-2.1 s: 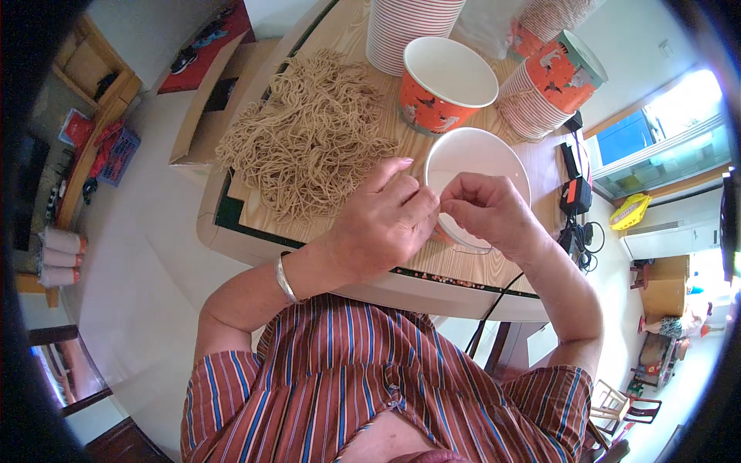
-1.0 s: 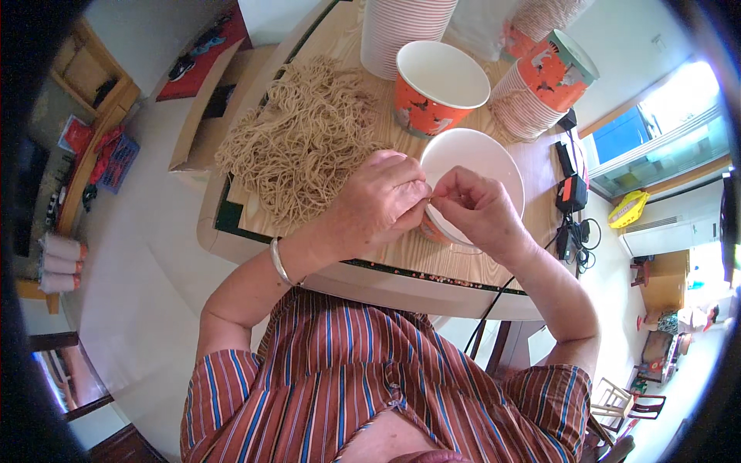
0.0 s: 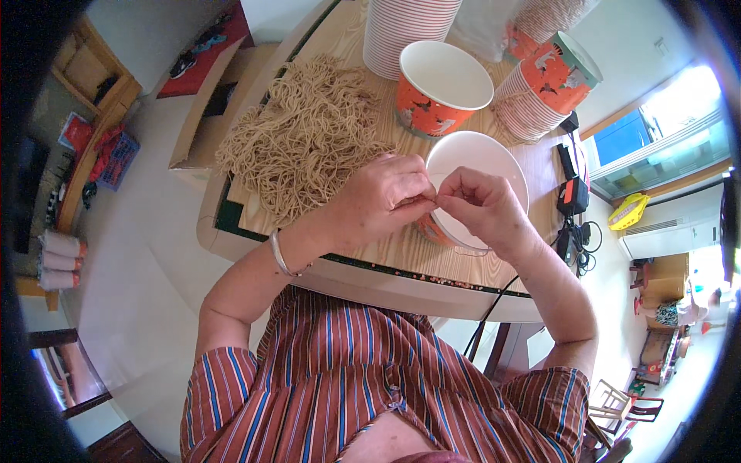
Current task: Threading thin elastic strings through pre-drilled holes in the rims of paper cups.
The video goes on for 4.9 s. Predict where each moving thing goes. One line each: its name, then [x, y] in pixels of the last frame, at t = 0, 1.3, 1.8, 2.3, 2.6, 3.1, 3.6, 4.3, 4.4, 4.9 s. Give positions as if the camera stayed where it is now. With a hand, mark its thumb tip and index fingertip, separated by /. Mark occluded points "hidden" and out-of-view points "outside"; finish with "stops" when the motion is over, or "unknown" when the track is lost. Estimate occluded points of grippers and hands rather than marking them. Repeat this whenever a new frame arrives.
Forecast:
thin beige string: [452, 240] [454, 244] [456, 247] [456, 246] [457, 246] [456, 245] [456, 246] [458, 247] [458, 247] [464, 250]
left hand: [427, 208]/[425, 196] [423, 204]/[426, 195] [420, 198]/[425, 190] [420, 194]/[425, 187] [424, 194]/[428, 187] [424, 195]/[429, 184] [424, 193]/[429, 181] [425, 203]/[422, 190] stops
right hand: [440, 199]/[444, 200] [439, 203]/[443, 203] [439, 203]/[439, 203] [440, 198]/[441, 198] [445, 186]/[441, 188] [441, 190]/[432, 186] stops

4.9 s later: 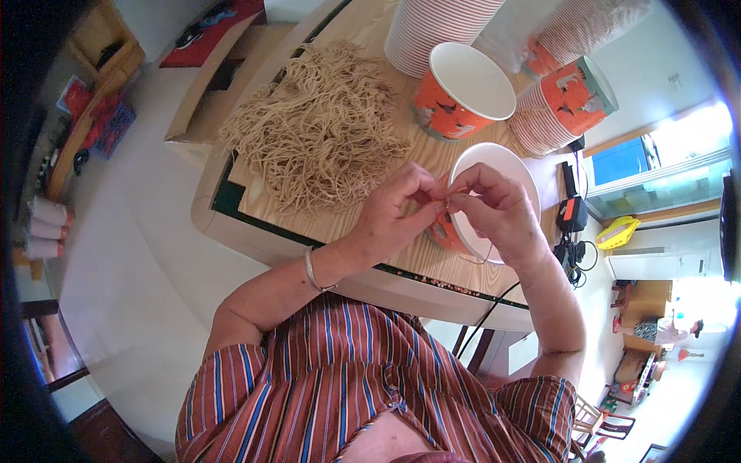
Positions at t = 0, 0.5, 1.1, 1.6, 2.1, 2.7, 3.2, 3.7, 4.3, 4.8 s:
thin beige string: [475, 258] [476, 258] [478, 261] [477, 262] [475, 261] [461, 223] stops
left hand: [437, 208]/[438, 195] [439, 208]/[438, 199] [445, 212]/[443, 199] [447, 215]/[444, 203] [443, 219]/[440, 207] [447, 224]/[445, 214] [447, 221]/[444, 214] [455, 226]/[451, 211] [453, 229]/[453, 216] [453, 230]/[453, 221]
right hand: [454, 198]/[451, 193] [457, 201]/[455, 193] [457, 202]/[455, 195] [456, 204]/[454, 198] [461, 216]/[461, 209] [467, 222]/[472, 220] [467, 219]/[472, 221] [467, 220]/[472, 220] [475, 221]/[476, 203] [471, 223]/[472, 213]

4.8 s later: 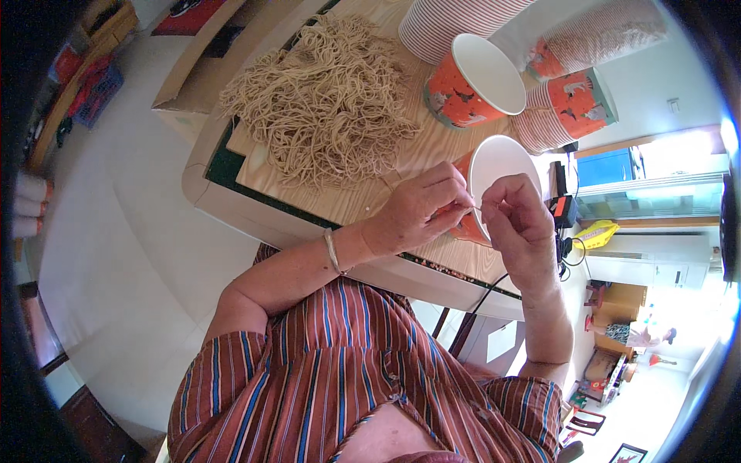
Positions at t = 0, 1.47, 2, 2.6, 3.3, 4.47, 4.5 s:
orange paper cup with white interior: [496, 191] [497, 170] stops
thin beige string: [477, 210] [483, 236] stops
left hand: [464, 214]/[466, 205] [469, 219]/[470, 214] [476, 213]/[482, 207] [479, 219]/[488, 211] [476, 220]/[481, 210] [471, 217]/[479, 207] [471, 217]/[479, 208]
right hand: [487, 209]/[489, 199] [495, 245]/[501, 241] [498, 240]/[505, 238] [496, 245]/[503, 243] [492, 248]/[500, 244] [490, 251]/[497, 248] [490, 251]/[496, 249]

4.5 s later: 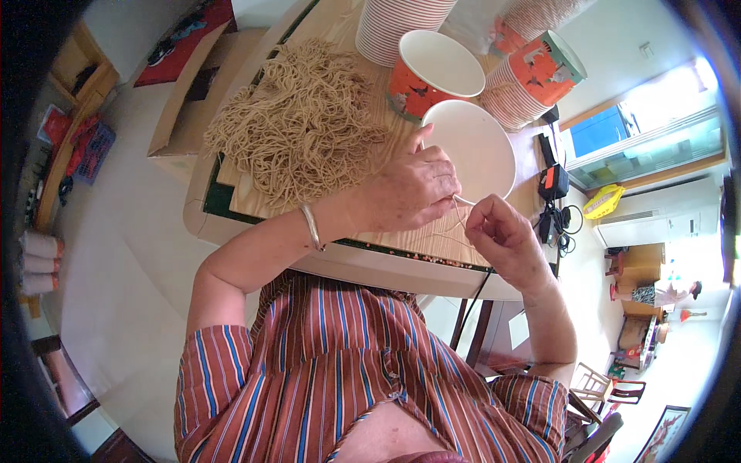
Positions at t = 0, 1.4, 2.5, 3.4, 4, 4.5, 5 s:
orange paper cup with white interior: [465, 156] [438, 166] [461, 189] [460, 190] [455, 189] [453, 191] [460, 205]
thin beige string: [460, 221] [511, 163] [487, 198] [469, 217] [459, 216] [453, 217] [446, 218]
left hand: [447, 204]/[452, 193] [446, 237]/[454, 221] [460, 131]/[466, 103] [437, 151]/[439, 144] [440, 155]/[436, 149] [424, 142]/[411, 139] [423, 180]/[409, 193]
right hand: [470, 233]/[475, 229] [553, 113]/[543, 102] [504, 131]/[490, 125] [472, 166]/[470, 145] [453, 157]/[455, 162] [456, 161]/[457, 165] [448, 177]/[445, 180]

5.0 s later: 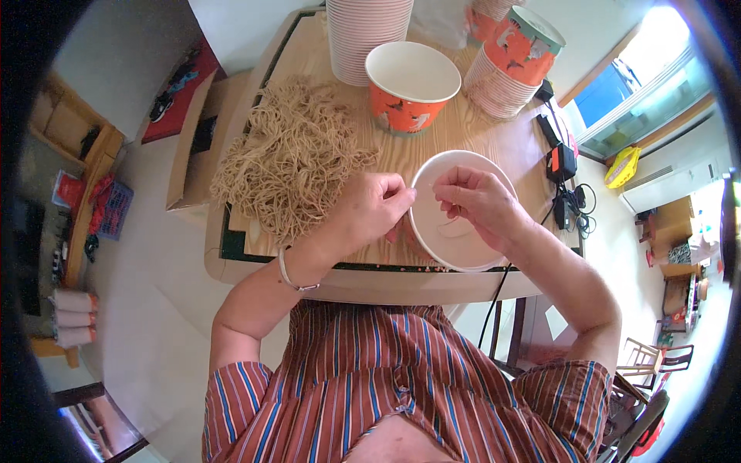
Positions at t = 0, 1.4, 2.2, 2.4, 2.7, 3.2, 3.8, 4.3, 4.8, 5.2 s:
thin beige string: [446, 229] [455, 230] [441, 232] [441, 232] [441, 232] [441, 232] [439, 230] [420, 186] [426, 185] [422, 190]
left hand: [414, 196]/[404, 211] [417, 170]/[402, 173] [406, 185]/[410, 179] [408, 186]/[411, 180] [407, 187]/[411, 179] [405, 186]/[411, 179] [411, 188]/[408, 184] [387, 167]/[393, 167] [408, 158]/[414, 159] [397, 164]/[401, 165]
right hand: [440, 188]/[438, 191] [441, 188]/[439, 194] [431, 191]/[431, 195] [428, 191]/[427, 194] [428, 190]/[427, 193] [428, 188]/[427, 193] [422, 188]/[420, 191] [430, 202]/[430, 205] [434, 196]/[431, 199] [433, 201]/[433, 199]

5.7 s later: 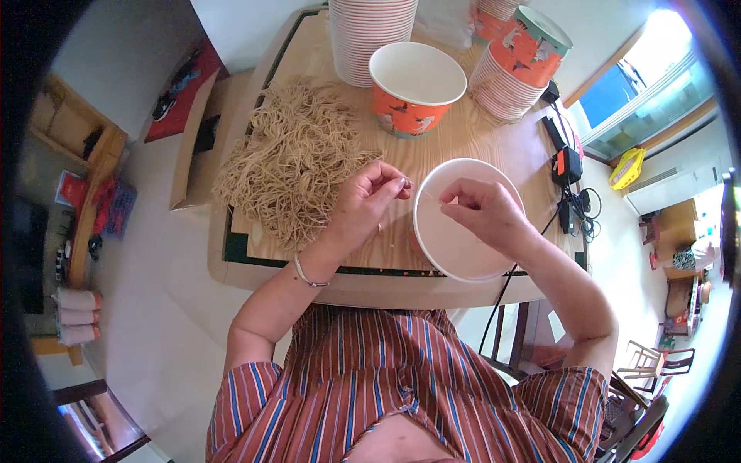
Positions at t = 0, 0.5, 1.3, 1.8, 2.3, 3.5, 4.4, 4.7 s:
thin beige string: [435, 200] [454, 200] [496, 227] [502, 232] [505, 210] [470, 204] [465, 211] [469, 215]
left hand: [399, 181]/[403, 184] [386, 168]/[390, 162] [435, 180]/[437, 185] [473, 207]/[481, 206] [386, 192]/[388, 191] [425, 187]/[427, 184] [432, 178]/[433, 177] [415, 140]/[421, 154]
right hand: [445, 209]/[447, 210] [464, 207]/[468, 207] [498, 201]/[500, 196] [484, 187]/[478, 175] [505, 174]/[499, 155] [480, 191]/[472, 180] [465, 193]/[467, 194] [473, 194]/[475, 197]

